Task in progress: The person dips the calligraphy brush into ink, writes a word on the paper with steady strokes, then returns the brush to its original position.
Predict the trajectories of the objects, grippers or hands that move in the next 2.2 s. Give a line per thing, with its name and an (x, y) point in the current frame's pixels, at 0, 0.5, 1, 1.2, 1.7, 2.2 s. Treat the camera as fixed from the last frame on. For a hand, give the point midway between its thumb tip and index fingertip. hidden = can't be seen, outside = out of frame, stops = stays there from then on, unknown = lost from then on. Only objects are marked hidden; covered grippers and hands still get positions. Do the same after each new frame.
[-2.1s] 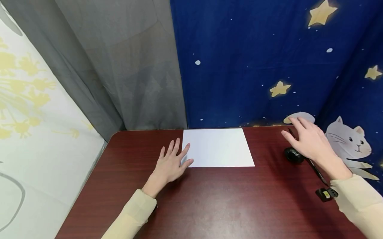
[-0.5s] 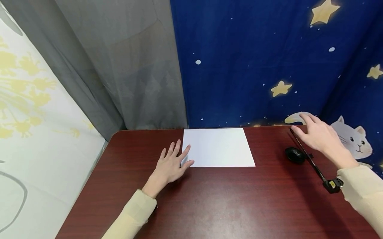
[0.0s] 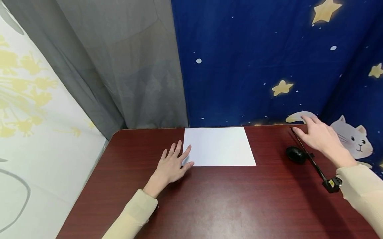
right hand: (295, 122) (297, 123) (299, 126) (299, 127) (298, 128) (300, 136)

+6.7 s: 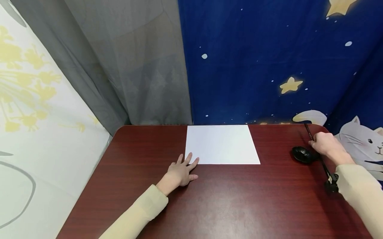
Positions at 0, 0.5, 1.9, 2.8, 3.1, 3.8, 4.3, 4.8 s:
dark calligraphy brush: (317, 149) (318, 145) (330, 127) (338, 108) (337, 107) (333, 117) (325, 123) (323, 124)
right hand: (311, 144) (314, 140) (329, 118) (337, 103) (335, 103) (328, 114) (322, 120) (319, 122)

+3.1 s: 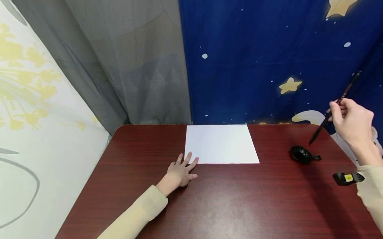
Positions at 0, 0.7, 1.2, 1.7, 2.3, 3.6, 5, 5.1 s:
dark calligraphy brush: (336, 107) (332, 117) (324, 123) (322, 124) (320, 125) (321, 128) (324, 128) (325, 128)
right hand: (334, 103) (327, 114) (321, 120) (318, 122) (317, 124) (317, 126) (323, 125) (324, 124)

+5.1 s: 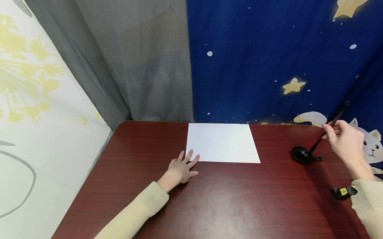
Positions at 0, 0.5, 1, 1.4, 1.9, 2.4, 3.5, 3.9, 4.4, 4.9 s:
dark calligraphy brush: (327, 129) (332, 126) (334, 124) (334, 120) (337, 114) (339, 109) (336, 97) (326, 93) (317, 92) (309, 88)
right hand: (326, 125) (332, 122) (333, 119) (333, 115) (334, 109) (337, 104) (331, 92) (320, 89) (311, 89) (302, 84)

